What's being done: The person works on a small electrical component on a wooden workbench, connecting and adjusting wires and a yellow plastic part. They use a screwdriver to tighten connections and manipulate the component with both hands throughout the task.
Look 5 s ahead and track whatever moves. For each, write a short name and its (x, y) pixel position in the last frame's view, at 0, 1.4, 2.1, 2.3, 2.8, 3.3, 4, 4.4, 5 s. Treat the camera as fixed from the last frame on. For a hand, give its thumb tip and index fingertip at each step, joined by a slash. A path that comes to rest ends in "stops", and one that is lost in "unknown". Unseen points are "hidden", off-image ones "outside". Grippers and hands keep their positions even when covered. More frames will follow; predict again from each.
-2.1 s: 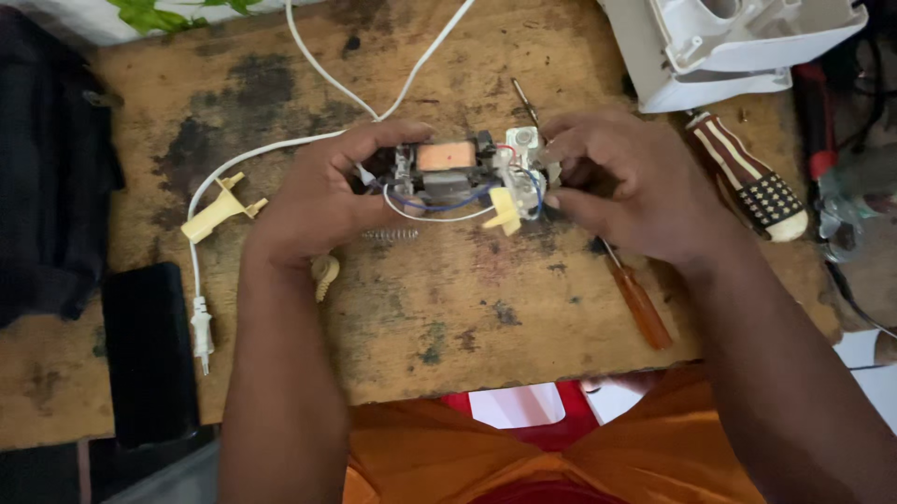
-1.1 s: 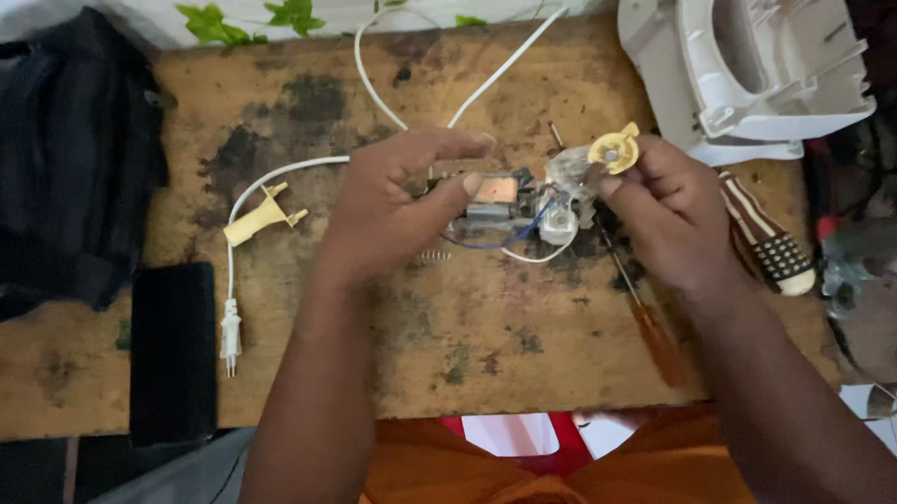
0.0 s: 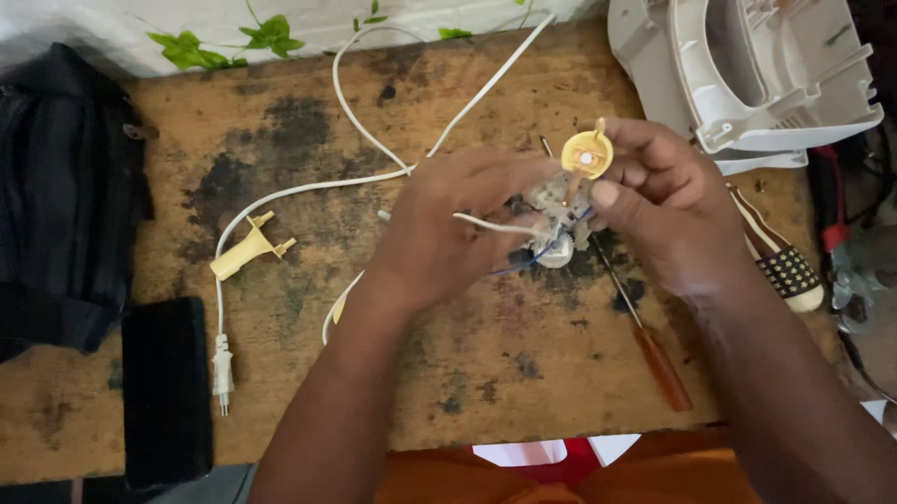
clear rotary switch with yellow plastic knob: (576, 172) (573, 158) (574, 167) (586, 184) (591, 192) (585, 212) (585, 216) (591, 201) (589, 202)
left hand: (547, 219)/(560, 169) (521, 190)/(536, 174) (549, 228)/(543, 159) (551, 237)/(553, 159) (471, 207)/(490, 182) (465, 199)/(457, 202) (451, 215)/(462, 206) (448, 220)/(456, 224) (536, 220)/(538, 181)
right hand: (598, 195)/(594, 137) (591, 186)/(613, 122) (584, 208)/(620, 146) (587, 215)/(582, 164) (585, 211)/(611, 171) (579, 235)/(601, 188) (573, 238)/(591, 182) (586, 223)/(590, 170) (584, 230)/(586, 171)

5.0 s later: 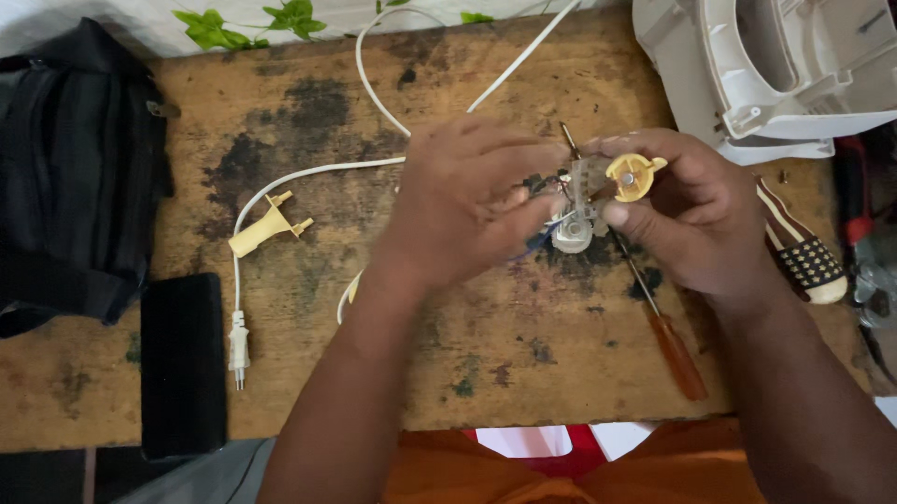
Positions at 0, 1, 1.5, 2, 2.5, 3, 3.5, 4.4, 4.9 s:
clear rotary switch with yellow plastic knob: (612, 182) (557, 173) (550, 170) (555, 169) (552, 169) (548, 163) (540, 164) (552, 175) (542, 177)
left hand: (559, 198)/(562, 159) (547, 174)/(552, 132) (524, 160)/(541, 119) (528, 165)/(550, 114) (531, 182)/(553, 122) (522, 171)/(539, 117) (514, 168)/(531, 118) (546, 199)/(560, 148) (532, 197)/(552, 152)
right hand: (606, 210)/(610, 150) (571, 217)/(576, 169) (592, 202)/(590, 172) (589, 193)/(588, 169) (579, 193)/(572, 165) (599, 180)/(588, 163) (576, 200)/(583, 173) (583, 188)/(587, 188) (588, 181)/(599, 182)

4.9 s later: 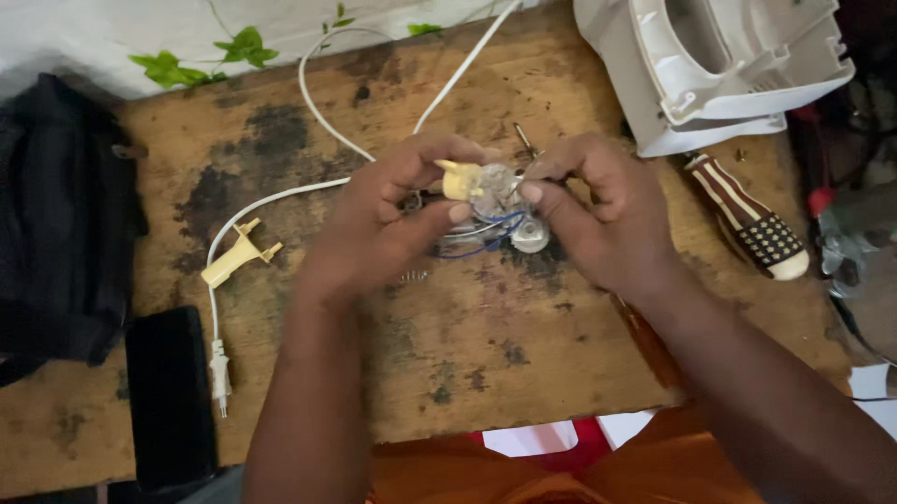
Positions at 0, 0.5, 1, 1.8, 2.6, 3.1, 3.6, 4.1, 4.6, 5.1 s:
clear rotary switch with yellow plastic knob: (479, 185) (479, 173) (479, 176) (479, 184) (475, 181) (476, 193) (476, 203) (467, 198) (451, 215) (455, 250)
left hand: (467, 206)/(481, 160) (474, 194)/(480, 148) (469, 197)/(475, 151) (471, 203)/(480, 156) (464, 199)/(472, 152) (463, 217)/(471, 172) (462, 225)/(474, 189) (451, 220)/(458, 176) (438, 247)/(441, 190) (426, 274)/(445, 228)
right hand: (528, 183)/(539, 183) (535, 204)/(513, 194) (513, 234)/(514, 223) (519, 198)/(524, 208) (525, 193)/(530, 188) (526, 197)/(524, 180) (523, 190)/(525, 186) (527, 195)/(530, 193) (572, 182)/(562, 177) (570, 243)/(555, 186)

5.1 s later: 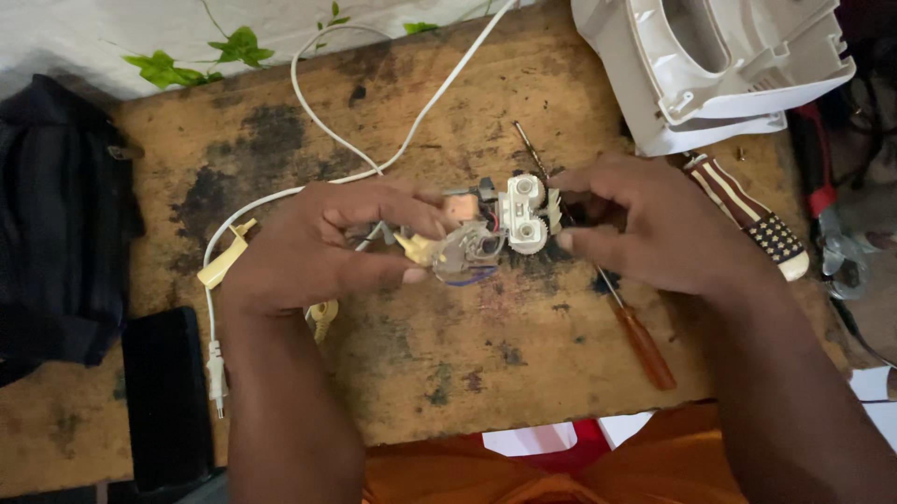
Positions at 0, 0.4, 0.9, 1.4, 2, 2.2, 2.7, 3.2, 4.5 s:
small electric motor assembly with copper coil: (469, 220) (466, 218) (460, 218) (463, 225) (444, 223) (444, 223) (450, 226) stops
clear rotary switch with yellow plastic knob: (446, 252) (447, 259) (450, 262) (497, 222) (521, 195) (521, 193) (534, 186) (549, 206) (548, 275)
left hand: (417, 277)/(436, 230) (413, 281)/(437, 246) (422, 297)/(445, 257) (471, 228)/(477, 206) (408, 180)/(415, 167) (374, 194)/(413, 183) (391, 243)/(403, 228) (404, 282)/(420, 282) (427, 260)/(387, 193)
right hand: (564, 244)/(550, 186) (550, 236)/(538, 174) (538, 222)/(520, 177) (506, 275)/(489, 203) (512, 222)/(509, 201) (510, 224)/(510, 191) (526, 219)/(525, 164) (545, 227)/(530, 189) (543, 298)/(541, 268)

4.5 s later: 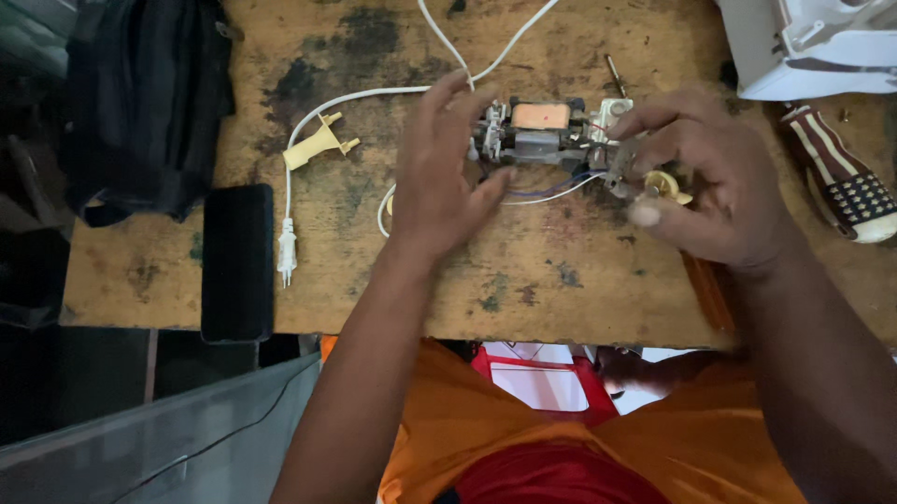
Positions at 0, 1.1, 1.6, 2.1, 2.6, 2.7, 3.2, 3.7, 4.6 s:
small electric motor assembly with copper coil: (547, 132) (548, 133) (550, 137) (557, 129) (557, 118) (557, 118) (560, 121) (557, 111) (558, 103)
clear rotary switch with yellow plastic knob: (645, 182) (605, 192) (605, 192) (615, 148) (603, 96) (602, 94) (601, 91) (599, 58) hidden
left hand: (510, 170)/(493, 87) (501, 167)/(492, 85) (501, 177)/(493, 95) (513, 159)/(498, 91) (510, 150)/(503, 104) (507, 150)/(502, 105) (511, 144)/(505, 105) (514, 165)/(524, 98) (541, 139)/(517, 90)
right hand: (633, 205)/(636, 177) (680, 144)/(645, 118) (622, 169)/(621, 113) (647, 126)/(631, 97) (651, 103)/(628, 93) (654, 102)/(633, 88) (626, 153)/(632, 95) (627, 134)/(626, 74) (636, 110)/(638, 60)

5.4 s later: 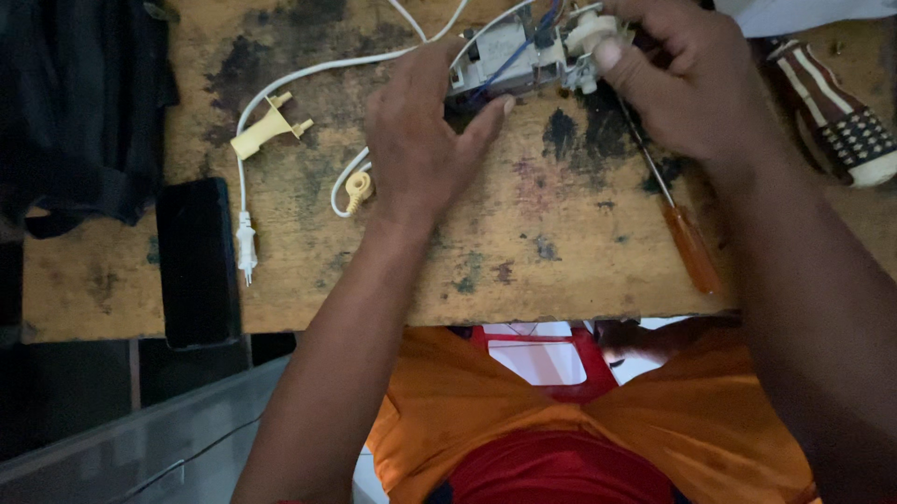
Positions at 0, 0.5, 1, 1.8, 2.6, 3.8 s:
right hand: (597, 48)/(586, 15) (629, 21)/(621, 42) (633, 30)/(622, 22) (632, 25)/(629, 23) (626, 27)/(625, 8) (580, 88)/(569, 66)

